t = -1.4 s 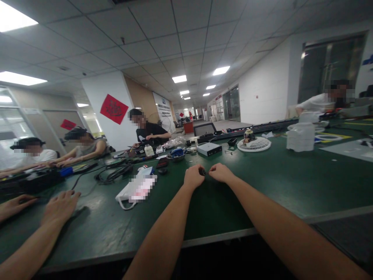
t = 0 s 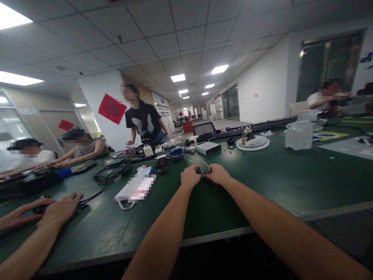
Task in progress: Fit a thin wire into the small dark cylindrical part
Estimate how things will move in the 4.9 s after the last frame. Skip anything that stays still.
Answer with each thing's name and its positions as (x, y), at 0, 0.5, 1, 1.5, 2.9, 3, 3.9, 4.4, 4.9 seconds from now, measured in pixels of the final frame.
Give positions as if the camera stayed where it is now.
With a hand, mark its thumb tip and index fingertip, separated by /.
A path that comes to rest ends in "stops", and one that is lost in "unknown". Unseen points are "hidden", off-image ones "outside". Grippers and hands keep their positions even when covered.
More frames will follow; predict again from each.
left hand: (201, 174)/(200, 168) (204, 175)/(203, 168) (205, 176)/(208, 169) (204, 175)/(209, 170) (199, 173)/(201, 170) (199, 173)/(202, 170) (200, 174)/(204, 168) stops

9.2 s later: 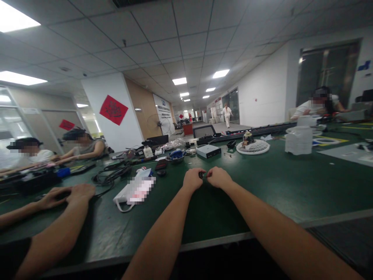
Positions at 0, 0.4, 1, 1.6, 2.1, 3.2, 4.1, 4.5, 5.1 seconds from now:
left hand: (201, 179)/(206, 173) (200, 178)/(206, 172) (202, 179)/(207, 173) (202, 178)/(206, 173) (198, 178)/(202, 171) (199, 177)/(198, 172) stops
right hand: (209, 179)/(206, 178) (209, 178)/(206, 177) (208, 180)/(205, 180) (209, 178)/(206, 177) (209, 177)/(209, 178) (210, 176)/(205, 171) stops

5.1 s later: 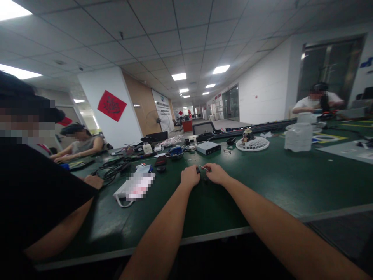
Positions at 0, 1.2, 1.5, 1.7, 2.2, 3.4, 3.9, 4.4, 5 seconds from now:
thin metal tool with red handle: (205, 169) (212, 161) (212, 159) (212, 159) (212, 162) (210, 163) (208, 165) (208, 167) (209, 168)
left hand: (199, 174)/(198, 170) (204, 173)/(204, 167) (206, 172)/(206, 164) (206, 172)/(206, 164) (205, 172)/(207, 165) (205, 169)/(205, 164) (195, 168)/(198, 162) (198, 170)/(202, 165) (199, 171)/(204, 167)
right hand: (208, 174)/(202, 170) (206, 168)/(207, 166) (207, 167)/(207, 164) (206, 167)/(207, 164) (205, 169)/(207, 169) (205, 165)/(206, 167) (207, 168)/(205, 168) (208, 170)/(205, 169) (208, 173)/(205, 172)

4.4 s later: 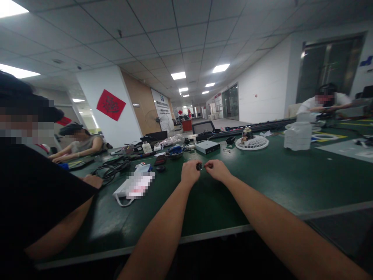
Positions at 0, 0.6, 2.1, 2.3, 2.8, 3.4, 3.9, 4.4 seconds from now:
left hand: (198, 169)/(202, 164) (199, 170)/(203, 166) (200, 170)/(204, 165) (201, 169)/(203, 164) (197, 169)/(198, 162) (202, 172)/(201, 166) (205, 173)/(204, 167) (205, 174)/(207, 169)
right hand: (207, 169)/(204, 168) (208, 172)/(204, 171) (208, 170)/(205, 169) (209, 169)/(209, 170) (205, 177)/(206, 174) (207, 168)/(208, 166) stops

